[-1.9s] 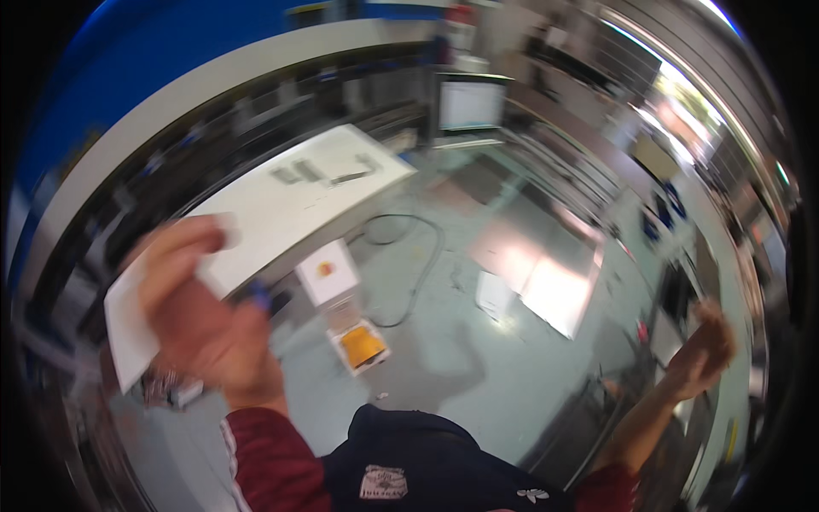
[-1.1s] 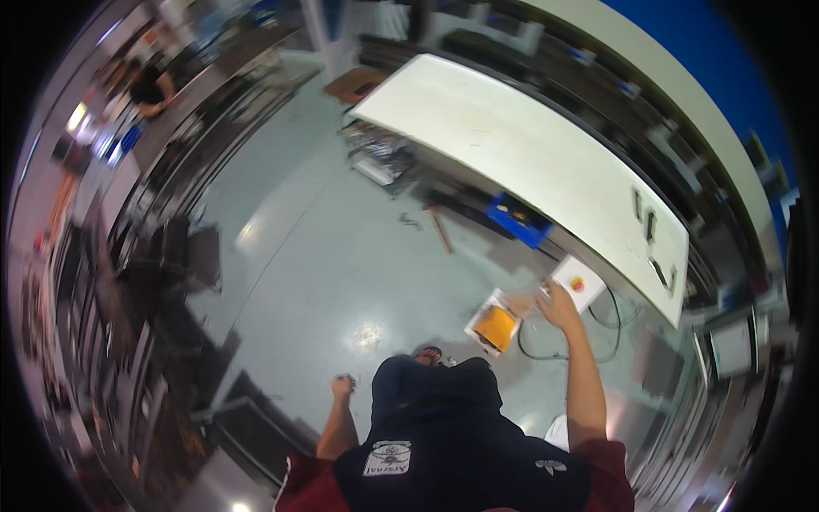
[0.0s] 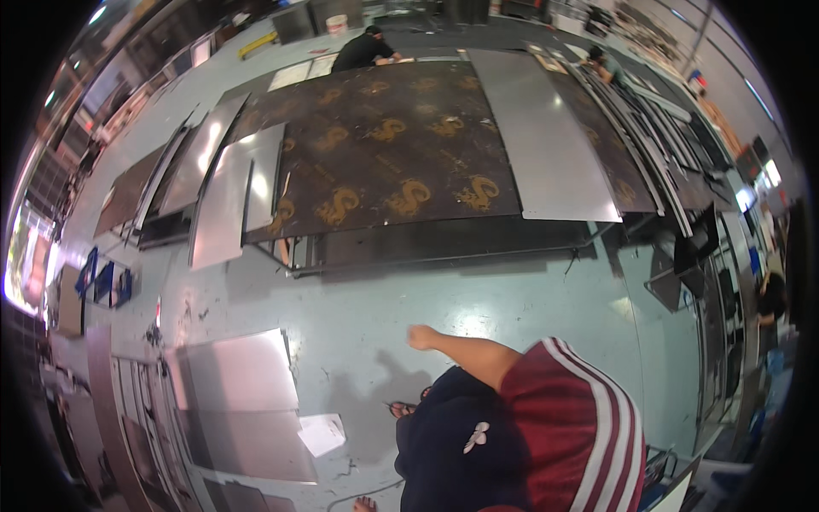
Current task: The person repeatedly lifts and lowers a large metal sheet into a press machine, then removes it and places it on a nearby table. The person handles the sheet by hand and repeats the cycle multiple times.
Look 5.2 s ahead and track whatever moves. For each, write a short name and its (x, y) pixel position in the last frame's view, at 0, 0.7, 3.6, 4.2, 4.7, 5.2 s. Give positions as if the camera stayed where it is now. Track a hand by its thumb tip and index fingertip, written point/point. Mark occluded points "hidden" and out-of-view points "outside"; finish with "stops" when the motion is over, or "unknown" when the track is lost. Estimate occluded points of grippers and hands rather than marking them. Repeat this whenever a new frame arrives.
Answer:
large steel sheet: (544, 128) (544, 128) (544, 128) (531, 130) (534, 136) (532, 150)
left hand: (352, 492)/(354, 490) (350, 350)/(348, 353) (626, 31)/(608, 4) (513, 196)/(503, 193) (523, 204)/(504, 212) (510, 203)/(501, 217)
right hand: (408, 341)/(413, 339) (452, 337)/(457, 337) (710, 94)/(705, 80) (611, 191)/(614, 189) (618, 207)/(622, 206) (618, 204)/(616, 216)

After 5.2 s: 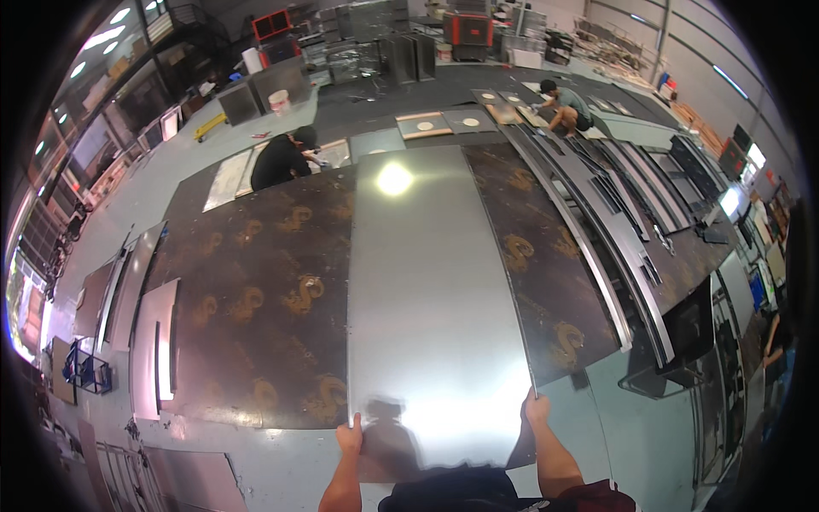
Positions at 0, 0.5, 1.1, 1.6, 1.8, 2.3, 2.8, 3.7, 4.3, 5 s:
large steel sheet: (433, 294) (362, 302) (195, 505) hidden outside outside hidden hidden hidden hidden
left hand: (359, 416)/(353, 426) (342, 452)/(344, 464) outside outside outside outside outside unknown
right hand: (531, 389)/(531, 399) (507, 370)/(514, 380) (319, 429)/(333, 425) outside outside outside outside unknown

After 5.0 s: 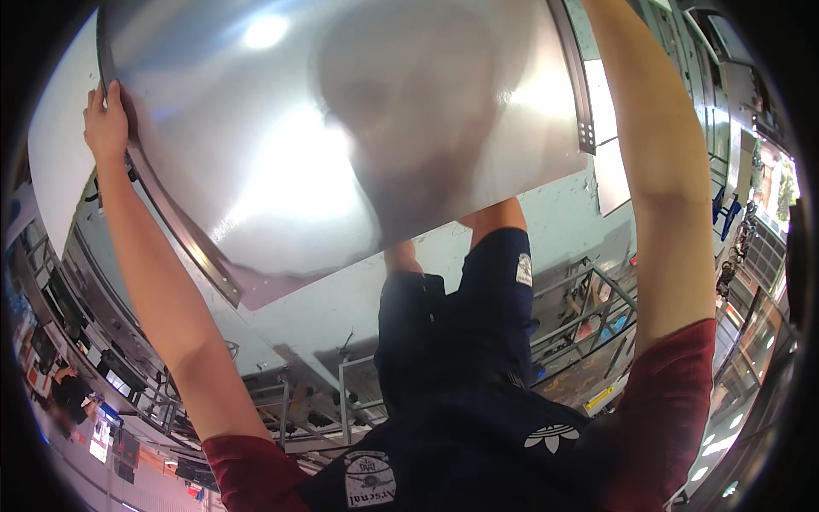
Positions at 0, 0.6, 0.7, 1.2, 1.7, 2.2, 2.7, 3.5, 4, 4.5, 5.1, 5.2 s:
large steel sheet: (326, 51) (321, 11) outside (346, 49) (380, 173) (387, 210) (380, 176) (358, 112) (254, 49) (145, 107) (122, 106) (116, 118)
left hand: (112, 83)/(99, 82) (160, 190)/(165, 190) (184, 222)/(188, 217) (329, 386)/(314, 373) (359, 454)/(345, 441) (366, 459)/(353, 447) (365, 446)/(351, 435) (349, 394)/(347, 388) (267, 360)/(269, 354) (170, 360)/(176, 360) (154, 350)/(163, 350) (141, 352)/(148, 353)
right hand: outside (569, 75)/(568, 62) (567, 86)/(569, 74) (584, 286)/(583, 267) (587, 356)/(596, 334) (578, 357)/(588, 337) (575, 343)/(582, 323) (555, 302)/(555, 291) (514, 238)/(518, 218) (349, 229)/(351, 216) (293, 236)/(302, 228) (268, 228)/(276, 219)

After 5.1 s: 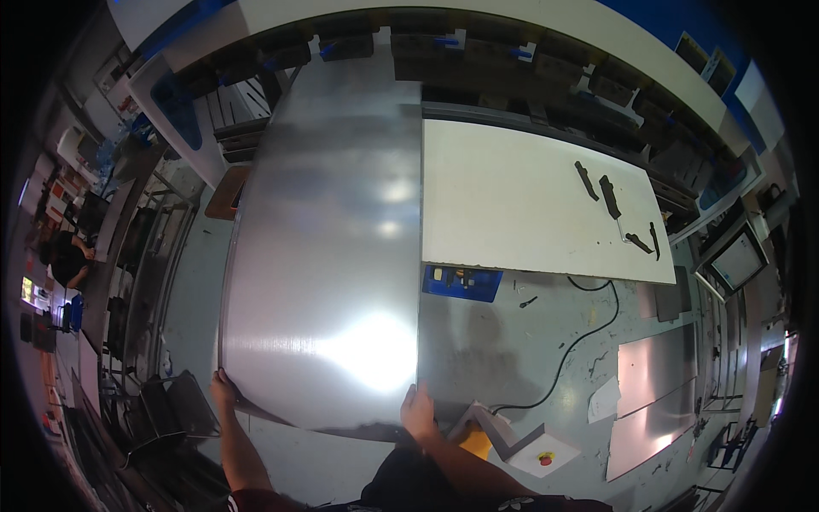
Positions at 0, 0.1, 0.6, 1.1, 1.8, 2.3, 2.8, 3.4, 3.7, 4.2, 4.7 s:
large steel sheet: (330, 224) (320, 226) (304, 215) (297, 203) (297, 203) (297, 203) (297, 203) (305, 235) (321, 300) (357, 396) (435, 428)
left hand: (222, 369)/(221, 375) (210, 357)/(208, 363) (207, 308)/(198, 305) (424, 130)/(410, 118) (424, 114)/(394, 103) (442, 113)/(420, 102) (420, 352)/(417, 339) outside outside outside outside
right hand: (411, 389)/(416, 389) (399, 377)/(405, 376) (356, 340)/(369, 339) (533, 126)/(557, 121) (524, 129)/(550, 130) (529, 128)/(552, 126) (412, 286)/(421, 270) (370, 332)/(387, 321) (420, 428)/(430, 416) outside outside

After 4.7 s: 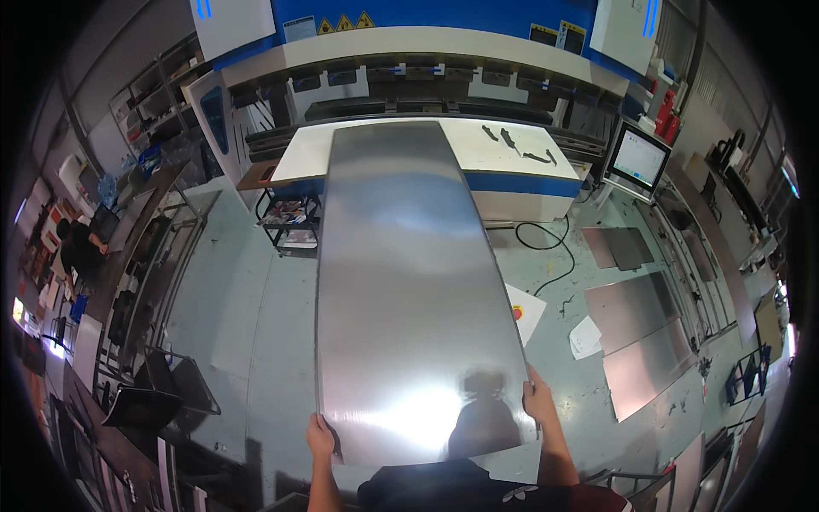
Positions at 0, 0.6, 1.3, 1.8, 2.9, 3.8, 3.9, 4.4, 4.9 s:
large steel sheet: (409, 269) (428, 247) (430, 238) (429, 244) stops
left hand: (319, 416)/(318, 414) (333, 373)/(334, 373) (333, 364)/(331, 357) (330, 366)/(328, 361) (331, 360)/(328, 351) stops
right hand: (526, 385)/(529, 367) (533, 356)/(536, 340) (539, 348)/(542, 336) (539, 350)/(542, 337) (537, 347)/(539, 334) stops

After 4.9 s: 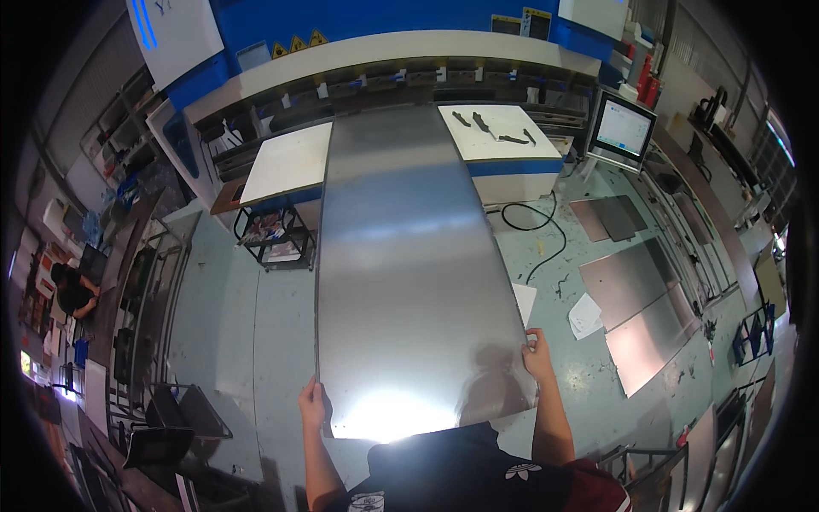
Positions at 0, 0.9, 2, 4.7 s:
large steel sheet: (409, 252) (407, 251) (404, 252) (370, 160)
left hand: (318, 385)/(316, 378) (318, 385)/(315, 378) (316, 381)/(309, 371) (136, 185)/(144, 149)
right hand: (525, 348)/(528, 333) (525, 349)/(528, 334) (525, 345)/(527, 328) (614, 67)/(582, 59)

